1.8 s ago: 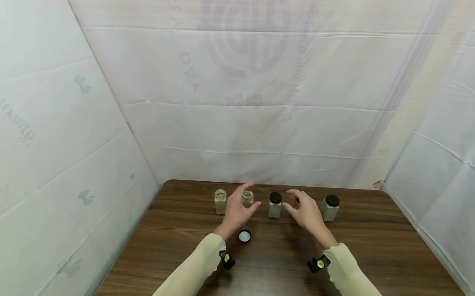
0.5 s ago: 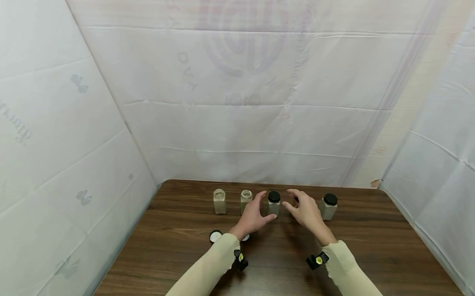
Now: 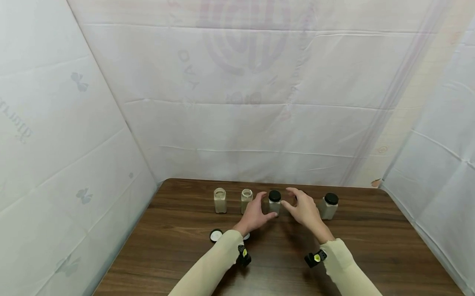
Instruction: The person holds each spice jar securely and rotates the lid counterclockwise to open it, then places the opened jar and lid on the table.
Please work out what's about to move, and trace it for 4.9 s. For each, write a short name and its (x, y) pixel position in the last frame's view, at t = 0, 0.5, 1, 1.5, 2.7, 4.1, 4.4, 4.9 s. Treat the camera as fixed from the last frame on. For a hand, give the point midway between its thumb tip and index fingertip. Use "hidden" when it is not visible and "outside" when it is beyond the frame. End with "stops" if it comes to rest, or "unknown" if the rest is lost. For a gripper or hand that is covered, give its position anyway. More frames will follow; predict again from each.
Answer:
right hand: (279, 196) (277, 196) (276, 196) (275, 194) (269, 196) stops

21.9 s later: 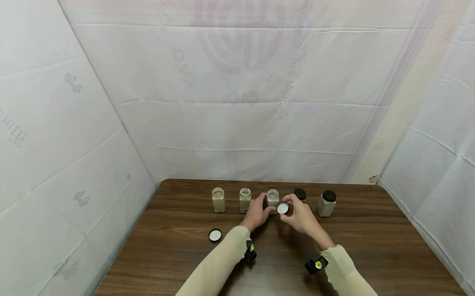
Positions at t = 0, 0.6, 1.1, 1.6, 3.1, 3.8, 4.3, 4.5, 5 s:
black spice jar lid: (284, 209) (282, 212) (281, 214) (279, 216) (268, 234) stops
right hand: (276, 209) (274, 213) (274, 214) (272, 217) (261, 236) stops

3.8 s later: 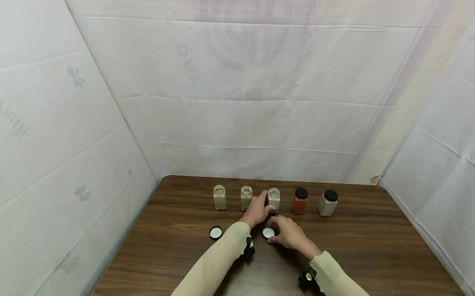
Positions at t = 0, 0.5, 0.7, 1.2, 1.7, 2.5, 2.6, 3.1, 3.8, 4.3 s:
right hand: (262, 235) (262, 235) (262, 235) (262, 234) (270, 223) (280, 209) (281, 209) (290, 209) (307, 208) (311, 207)

